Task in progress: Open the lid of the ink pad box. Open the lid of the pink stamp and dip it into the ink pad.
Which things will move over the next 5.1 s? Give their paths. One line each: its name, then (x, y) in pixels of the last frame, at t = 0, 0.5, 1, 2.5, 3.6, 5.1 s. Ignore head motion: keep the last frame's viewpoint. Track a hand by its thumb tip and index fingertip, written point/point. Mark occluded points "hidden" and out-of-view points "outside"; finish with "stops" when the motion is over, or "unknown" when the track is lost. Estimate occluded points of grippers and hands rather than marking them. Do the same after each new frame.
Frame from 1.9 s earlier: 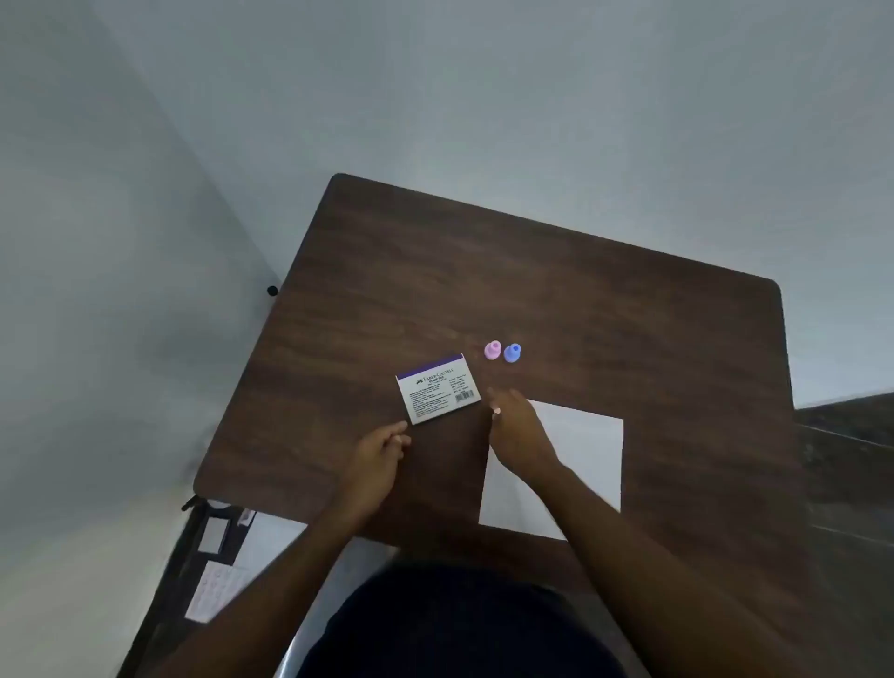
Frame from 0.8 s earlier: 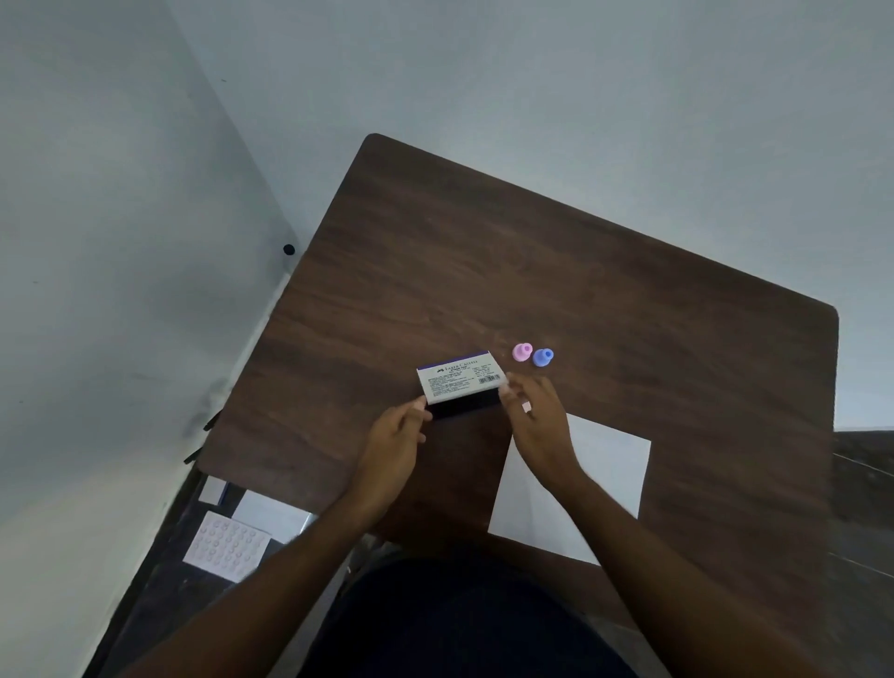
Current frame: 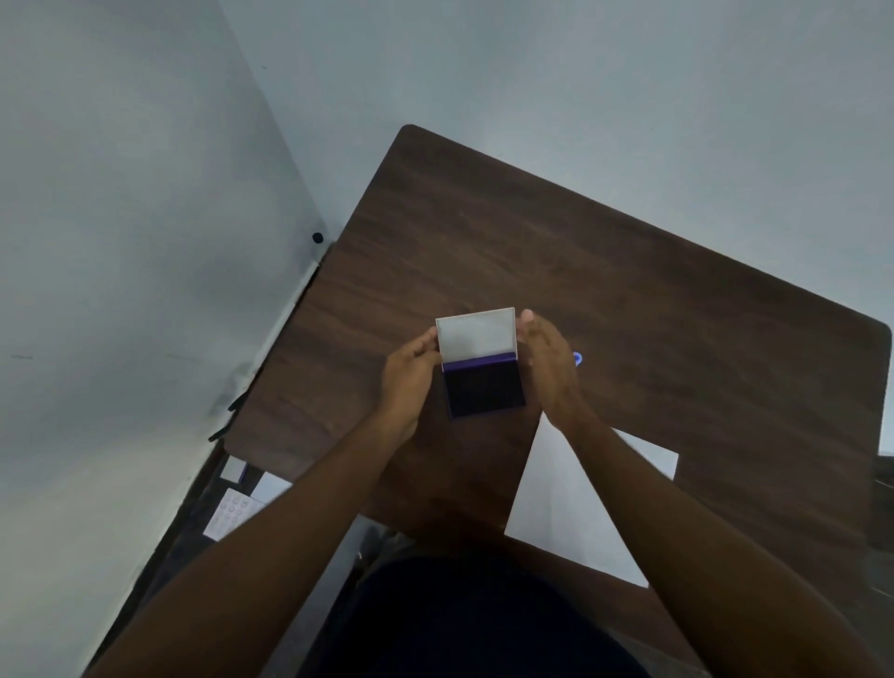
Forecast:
ink pad box with white lid: (479, 358) (477, 356) (479, 355) (487, 337) stops
pink stamp: hidden hidden hidden (557, 347) (559, 369) (503, 364)
pink stamp cap: hidden hidden hidden (544, 346) (541, 366) (390, 401)
left hand: (440, 351)/(439, 327) (437, 345)/(434, 327) (439, 352)/(438, 329) (526, 361)/(519, 333) (541, 381)/(527, 352) (398, 406)/(388, 387)
right hand: (523, 316)/(511, 320) (513, 303)/(525, 303) (512, 327)/(522, 315) (551, 346)/(553, 340) (560, 367)/(548, 358) (515, 369)/(495, 356)

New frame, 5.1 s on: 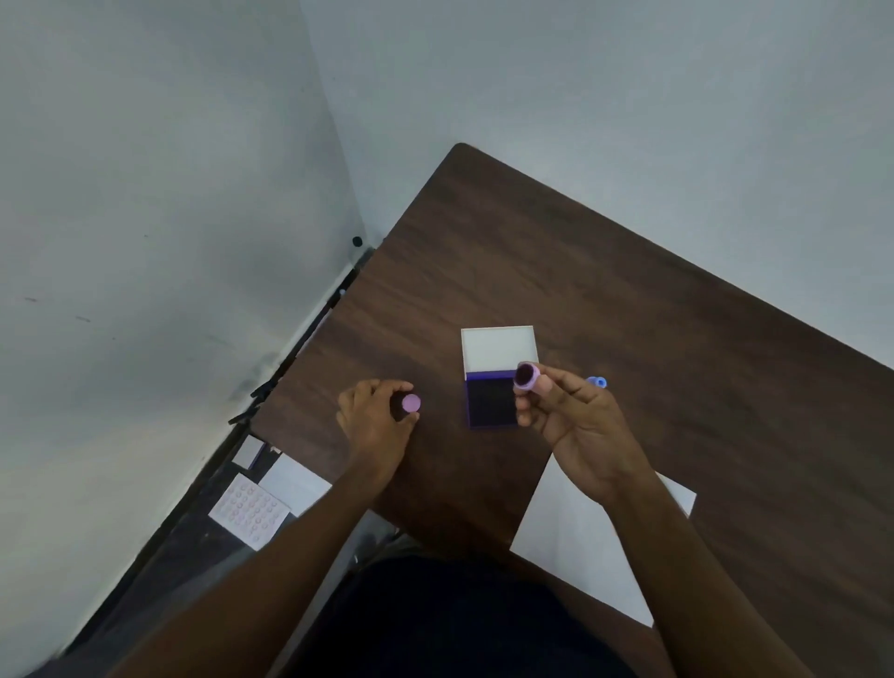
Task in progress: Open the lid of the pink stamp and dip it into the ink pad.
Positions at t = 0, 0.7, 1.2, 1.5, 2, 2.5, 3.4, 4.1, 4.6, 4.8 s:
pink stamp: (527, 376) (568, 390) (580, 400) (576, 397) (536, 404) (509, 402) (498, 398) stops
left hand: (417, 409)/(410, 389) (577, 410)/(568, 360) (573, 425)/(550, 374) (582, 415)/(553, 369) (535, 425)/(518, 382) (492, 441)/(467, 375) (488, 424)/(472, 374) (488, 420)/(479, 369) (484, 433)/(471, 379) (483, 428)/(470, 377)
right hand: (538, 383)/(519, 369) (572, 391)/(536, 373) (582, 399)/(542, 376) (573, 400)/(533, 374) (544, 398)/(524, 398) (508, 394)/(514, 406) (495, 397)/(509, 382) (492, 398)/(505, 382) (491, 398)/(503, 384) (499, 398)/(509, 394)

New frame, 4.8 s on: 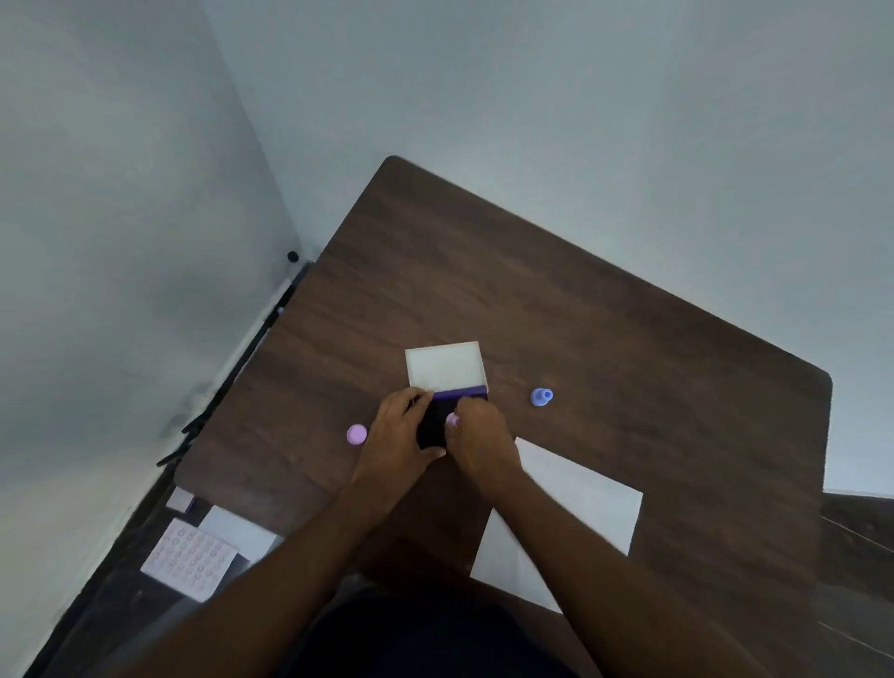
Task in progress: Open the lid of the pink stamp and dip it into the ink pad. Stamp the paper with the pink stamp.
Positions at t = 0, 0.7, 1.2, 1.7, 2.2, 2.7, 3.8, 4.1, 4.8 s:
pink stamp: (453, 419) (541, 462) (526, 456) (525, 455) (525, 452) (525, 452) (520, 446) (519, 445) (538, 464)
left hand: (438, 450)/(420, 399) (506, 502)/(513, 465) stops
right hand: (451, 419)/(461, 412) (541, 453)/(539, 470) (519, 450)/(529, 459) (513, 452)/(531, 455) (513, 451)/(529, 454) (513, 452)/(529, 452) (506, 450)/(520, 441) (507, 450)/(522, 439) (523, 458)/(537, 463)

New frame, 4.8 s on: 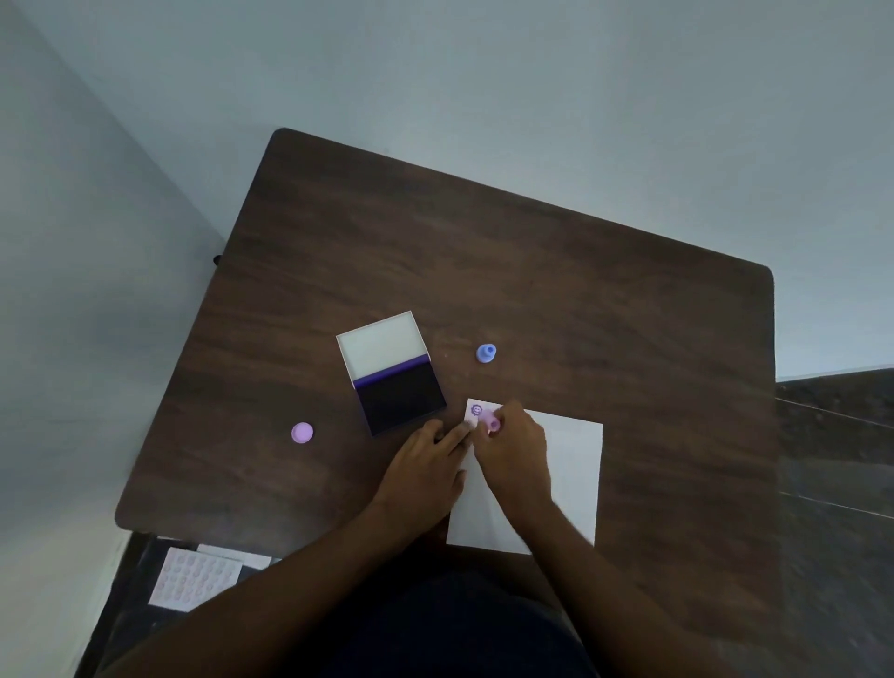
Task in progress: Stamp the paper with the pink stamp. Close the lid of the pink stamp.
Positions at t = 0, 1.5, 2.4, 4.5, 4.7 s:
pink stamp: (490, 422) (392, 422) (379, 420) (390, 424) (424, 405)
pink stamp cap: (302, 432) (300, 436) (330, 432) (377, 425) (411, 407)
left hand: (470, 469)/(469, 426) (308, 447)/(296, 430) (336, 438)/(326, 422) (382, 452)/(371, 424) (411, 438)/(404, 415)
right hand: (474, 420)/(490, 421) (388, 425)/(394, 411) (375, 425)/(375, 416) (387, 422)/(392, 421) (415, 402)/(422, 403)

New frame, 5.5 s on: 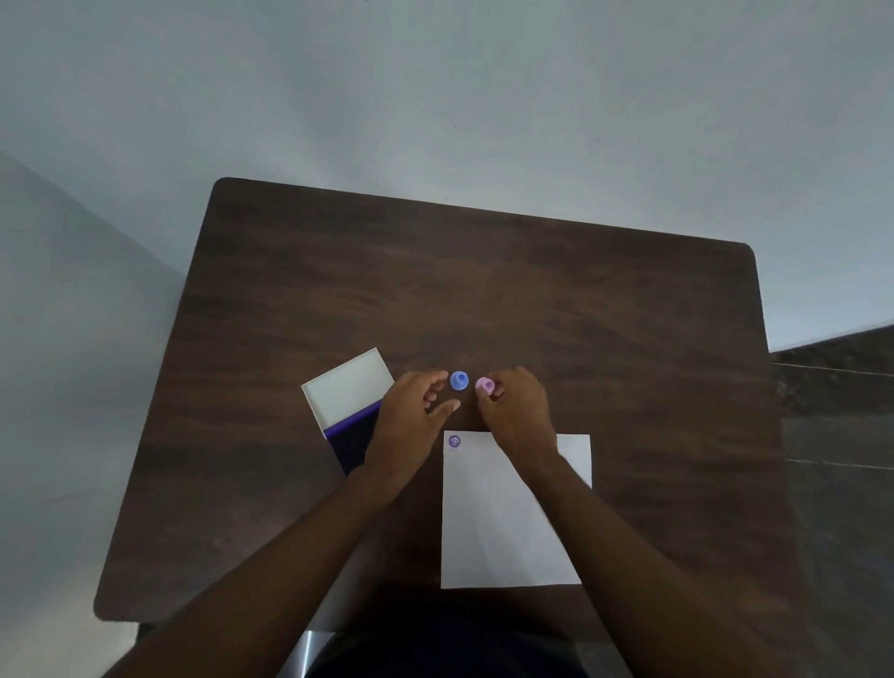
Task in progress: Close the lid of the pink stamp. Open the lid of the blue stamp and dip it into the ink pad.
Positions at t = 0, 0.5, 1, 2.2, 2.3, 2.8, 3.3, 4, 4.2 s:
blue stamp: (460, 380) (460, 380) (460, 378) (447, 395) (444, 402) (442, 429) (428, 433) (362, 467) (352, 471)
blue stamp cap: hidden hidden hidden (434, 396) (430, 403) (428, 429) (397, 435) (287, 492) (283, 496)
left hand: (457, 398)/(442, 375) (455, 399)/(440, 374) (443, 406)/(434, 379) (439, 403)/(428, 377) (435, 412)/(426, 385) (433, 446)/(424, 416) (404, 453)/(394, 422) (293, 507)/(273, 485) (291, 508)/(272, 494)
right hand: (486, 376)/(488, 404) (474, 381)/(487, 381) (467, 375)/(477, 378) (449, 397)/(453, 393) (447, 405)/(447, 399) (441, 431)/(437, 416) (432, 432)/(420, 426) (363, 470)/(350, 460) (355, 474)/(339, 462)

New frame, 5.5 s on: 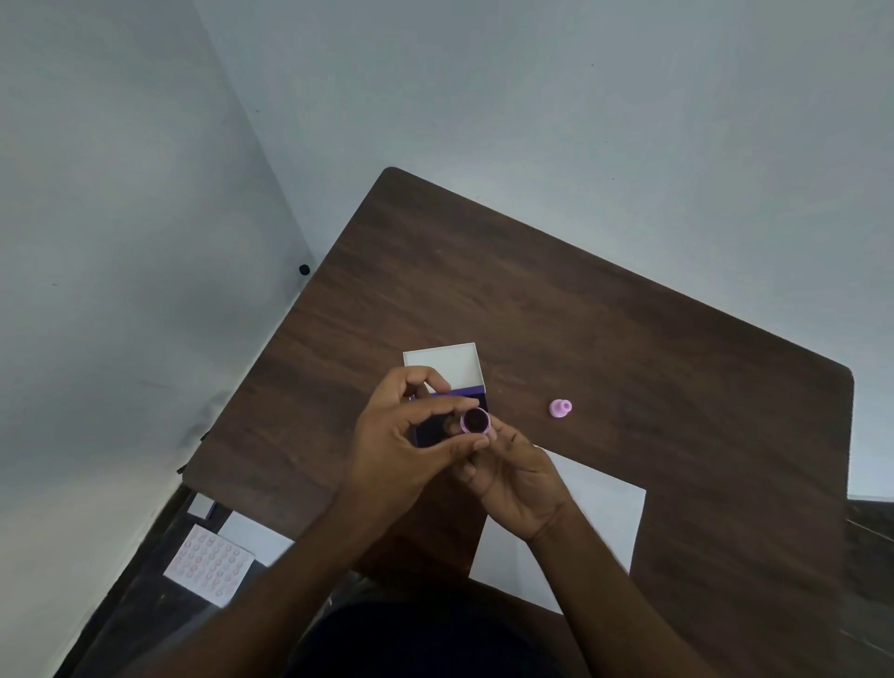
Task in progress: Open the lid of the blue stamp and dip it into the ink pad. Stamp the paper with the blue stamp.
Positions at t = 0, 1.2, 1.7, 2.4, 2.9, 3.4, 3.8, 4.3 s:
blue stamp: (475, 421) (451, 421) hidden hidden hidden (446, 421) (541, 458) (548, 464)
left hand: (481, 441)/(470, 399) (444, 454)/(424, 393) (438, 444)/(429, 390) (441, 447)/(422, 392) (442, 448)/(423, 391) (441, 454)/(428, 394) (454, 455)/(447, 397) (514, 462)/(497, 442)
right hand: (474, 426)/(447, 407) (447, 427)/(454, 416) (448, 434)/(451, 421) (443, 442)/(445, 414) (443, 444)/(444, 415) (445, 440)/(446, 413) (534, 461)/(545, 457) (539, 463)/(551, 466)

